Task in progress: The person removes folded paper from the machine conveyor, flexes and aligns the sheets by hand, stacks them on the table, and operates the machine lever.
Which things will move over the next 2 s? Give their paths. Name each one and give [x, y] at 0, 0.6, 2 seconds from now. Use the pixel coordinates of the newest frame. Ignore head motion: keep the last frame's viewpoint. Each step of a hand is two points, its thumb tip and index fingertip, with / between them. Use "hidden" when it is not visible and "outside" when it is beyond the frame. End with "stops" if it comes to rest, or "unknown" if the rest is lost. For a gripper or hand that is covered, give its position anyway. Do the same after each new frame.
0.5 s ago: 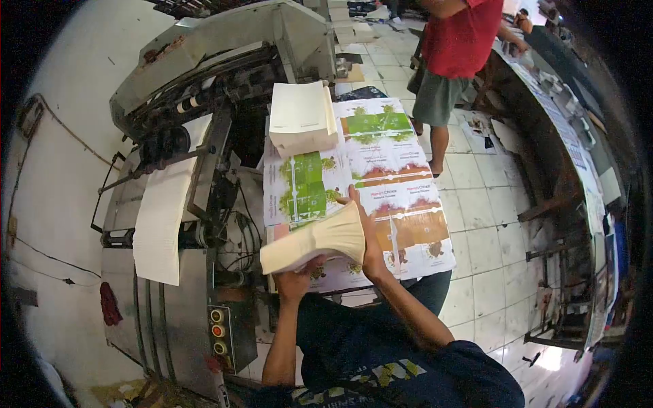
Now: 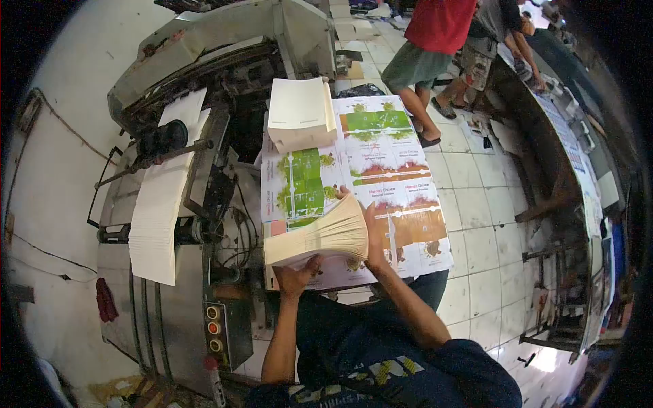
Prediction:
stack of cream folded paper sheets: [320, 237] [318, 236] [333, 244]
left hand: [321, 252]/[299, 240] [308, 259]/[299, 247] [312, 237]/[297, 238]
right hand: [371, 203]/[345, 187] [336, 260]/[354, 216] [320, 192]/[324, 164]

